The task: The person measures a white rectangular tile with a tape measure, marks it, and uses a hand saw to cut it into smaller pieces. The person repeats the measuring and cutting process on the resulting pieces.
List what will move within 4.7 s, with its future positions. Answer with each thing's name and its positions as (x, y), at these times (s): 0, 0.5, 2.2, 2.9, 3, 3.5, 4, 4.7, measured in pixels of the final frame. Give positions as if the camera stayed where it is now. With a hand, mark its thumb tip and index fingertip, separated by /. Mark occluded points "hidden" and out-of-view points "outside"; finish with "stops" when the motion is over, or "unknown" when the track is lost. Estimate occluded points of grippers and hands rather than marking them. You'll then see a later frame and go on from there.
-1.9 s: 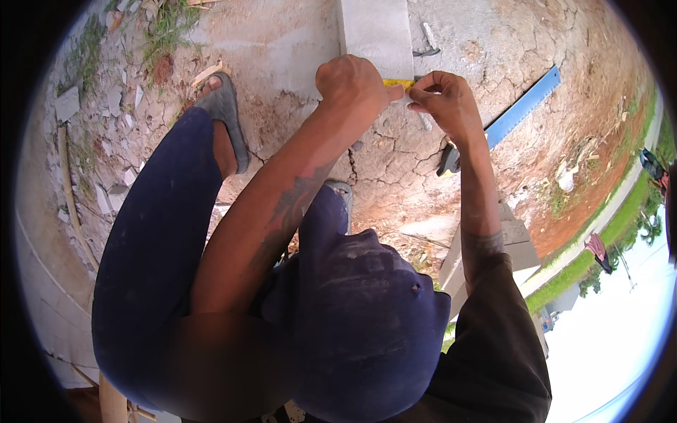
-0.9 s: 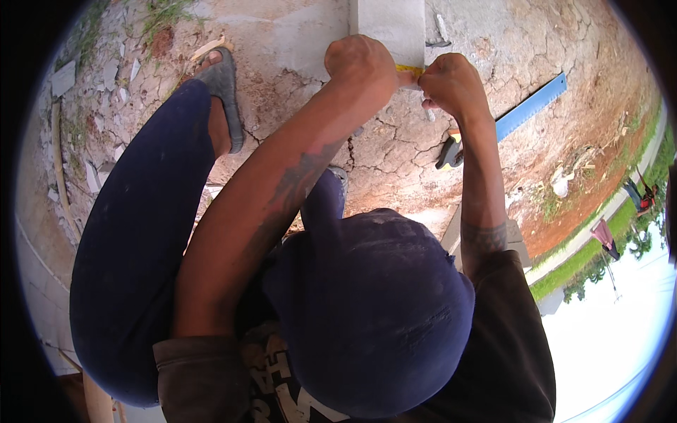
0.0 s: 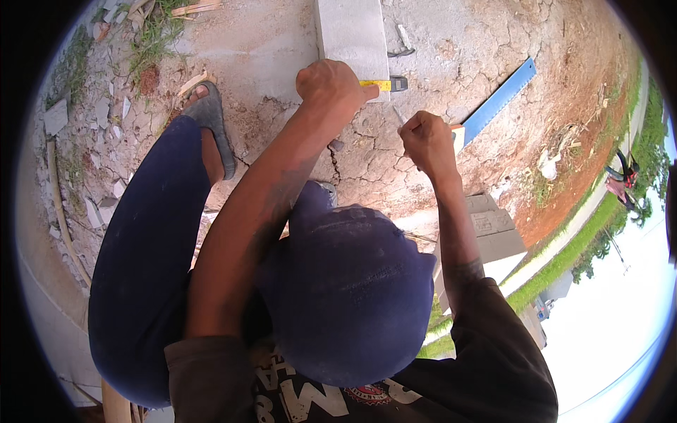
black tape measure with yellow blade: (396, 84) (403, 86) (419, 83) outside outside outside outside outside
left hand: (382, 95)/(339, 94) (349, 89)/(320, 87) (342, 88)/(311, 93) outside outside outside (367, 1)/outside outside
right hand: (405, 136)/(409, 132) (394, 97)/(394, 75) (414, 102)/(410, 79) (412, 11)/outside (413, 12)/outside (405, 15)/(400, 0) (408, 10)/outside outside/(394, 5)

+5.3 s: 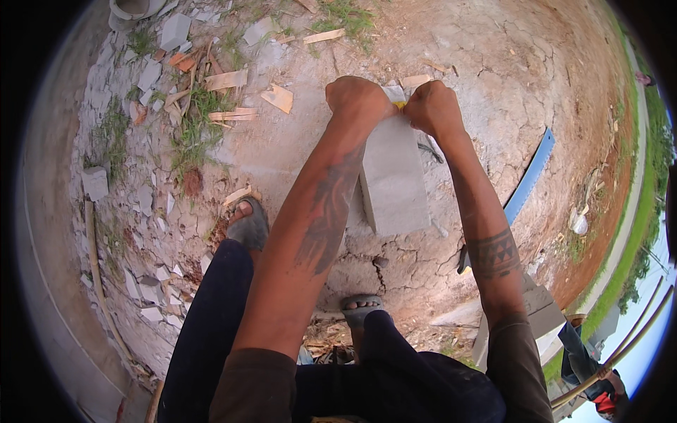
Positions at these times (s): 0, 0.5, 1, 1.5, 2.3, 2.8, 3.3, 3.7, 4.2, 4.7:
black tape measure with yellow blade: (402, 105) (400, 106) (403, 106) (405, 106) (415, 112) (265, 131) (232, 173) stops
hand saw with orange and yellow handle: (520, 196) (520, 196) (520, 196) (520, 196) (520, 196) (520, 196) (523, 202) (523, 204) (462, 196) (435, 190)
left hand: (397, 112)/(361, 107) (383, 111)/(369, 109) (398, 116)/(365, 102) (405, 119)/(367, 103) (367, 106)/(338, 113) (279, 50)/(256, 56) (326, 146)/(306, 133) (377, 158)/(355, 133) (381, 160)/(358, 134) (384, 162)/(357, 135)
right hand: (413, 105)/(415, 108) (414, 105)/(415, 110) (412, 107)/(414, 113) (418, 114)/(419, 116) (430, 121)/(422, 107) (278, 150)/(286, 141) (449, 257)/(468, 243) (464, 249)/(473, 244) (439, 280)/(430, 293) (422, 281)/(421, 296)

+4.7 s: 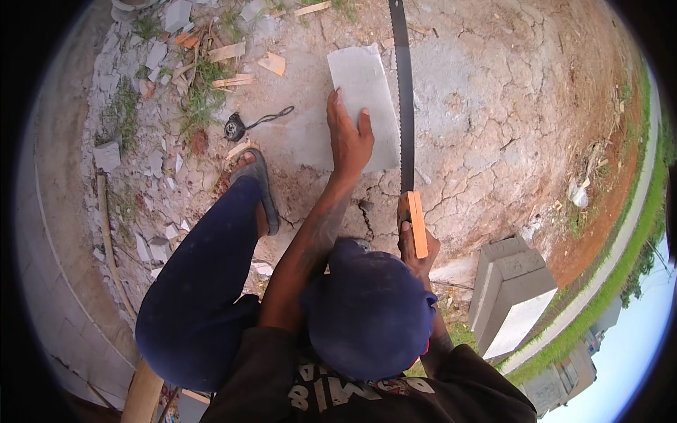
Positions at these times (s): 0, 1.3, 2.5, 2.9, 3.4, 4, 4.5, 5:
hand saw with orange and yellow handle: (407, 132) (393, 131) (394, 131) (396, 132) (398, 130) (397, 127) (394, 130) (392, 133)

